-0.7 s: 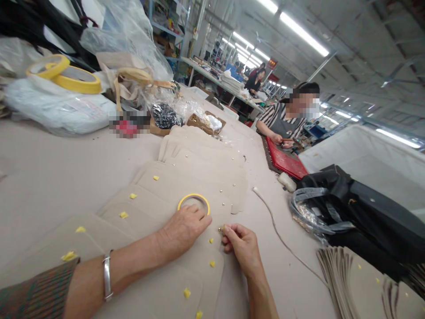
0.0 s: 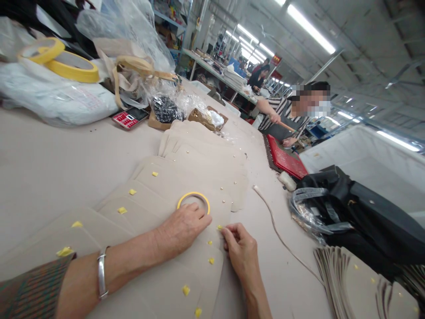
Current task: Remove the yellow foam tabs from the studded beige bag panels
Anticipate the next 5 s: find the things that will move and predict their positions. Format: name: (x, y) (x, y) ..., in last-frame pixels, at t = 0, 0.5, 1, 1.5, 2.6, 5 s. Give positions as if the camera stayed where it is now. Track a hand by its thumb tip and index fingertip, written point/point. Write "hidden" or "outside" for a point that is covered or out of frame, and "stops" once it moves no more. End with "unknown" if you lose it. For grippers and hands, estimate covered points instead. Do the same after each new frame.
thin yellow tape roll: (194, 206) (197, 207) (200, 217) (202, 210) (198, 207) (199, 186)
left hand: (200, 224)/(201, 229) (204, 223)/(206, 228) (214, 236)/(223, 223) (213, 224)/(212, 231) (204, 227)/(204, 230) (202, 199)/(207, 205)
right hand: (223, 228)/(222, 228) (220, 229)/(216, 237) (222, 237)/(212, 234) (224, 228)/(218, 230) (225, 214)/(226, 214) (238, 209)/(234, 212)

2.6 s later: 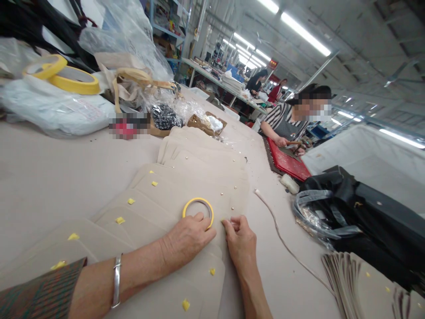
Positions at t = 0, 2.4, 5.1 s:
thin yellow tape roll: (198, 214) (198, 193) (195, 203)
left hand: (205, 236)/(205, 239) (202, 206)/(206, 212) (207, 213)/(209, 222)
right hand: (226, 221)/(227, 220) (239, 216)/(235, 218) (221, 221)/(214, 221)

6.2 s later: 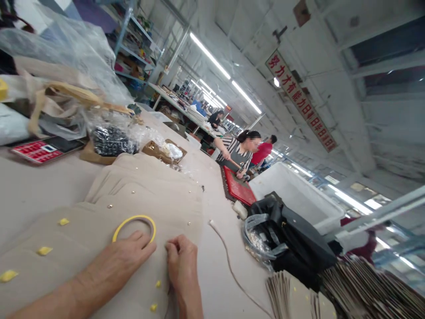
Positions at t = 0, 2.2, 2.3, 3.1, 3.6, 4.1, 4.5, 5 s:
thin yellow tape roll: (134, 234) hidden (140, 239) (126, 284) (155, 263) (141, 242) (140, 248) (140, 248)
right hand: (172, 244)/(165, 248) (170, 269)/(163, 270) (174, 264)/(169, 260) (154, 309)/(144, 314) (185, 266)/(185, 271) (173, 270)/(172, 274) (170, 275)/(167, 283) (174, 276)/(172, 279)

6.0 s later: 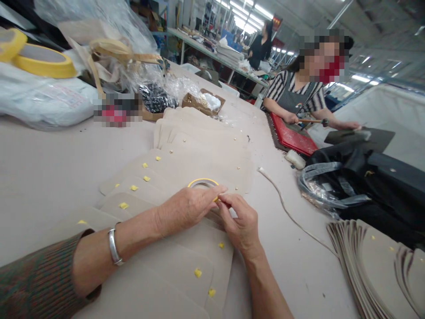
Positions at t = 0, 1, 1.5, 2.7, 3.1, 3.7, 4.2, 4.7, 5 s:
thin yellow tape roll: (203, 190) (198, 181) (199, 183) (172, 157) (89, 165) stops
stack of beige bag panels with yellow tabs: (153, 246) (153, 246) (153, 246) (153, 246) (153, 246) (153, 249) (158, 267) (127, 308) outside
left hand: (214, 203)/(224, 189) (210, 195)/(210, 199) (208, 199)/(208, 201) (179, 173)/(190, 166) (99, 160)/(111, 150) outside/(63, 308) outside/(54, 306) outside outside
right hand: (223, 204)/(216, 199) (232, 187)/(230, 192) (226, 186)/(224, 190) (228, 185)/(225, 180) (216, 173)/(214, 169) (196, 170)/(198, 172) (160, 230)/(173, 217) outside outside

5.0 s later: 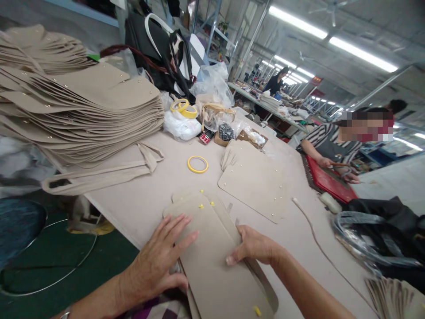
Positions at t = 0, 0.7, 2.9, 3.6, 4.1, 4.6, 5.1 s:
stack of beige bag panels with yellow tabs: (216, 261) (253, 248) outside outside outside outside outside
left hand: (187, 284)/(196, 236) (212, 222)/(212, 190) outside outside outside outside outside
right hand: (230, 268)/(217, 248) (261, 246)/(255, 231) outside outside unknown

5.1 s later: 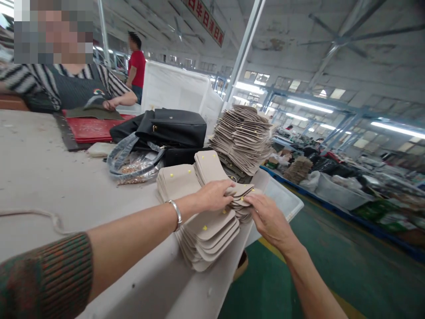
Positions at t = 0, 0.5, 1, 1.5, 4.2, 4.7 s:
left hand: (232, 199)/(236, 189) (238, 199)/(239, 199) stops
right hand: (253, 209)/(242, 200) (248, 206)/(239, 200) (248, 206)/(240, 199) (245, 204)/(237, 199) unknown

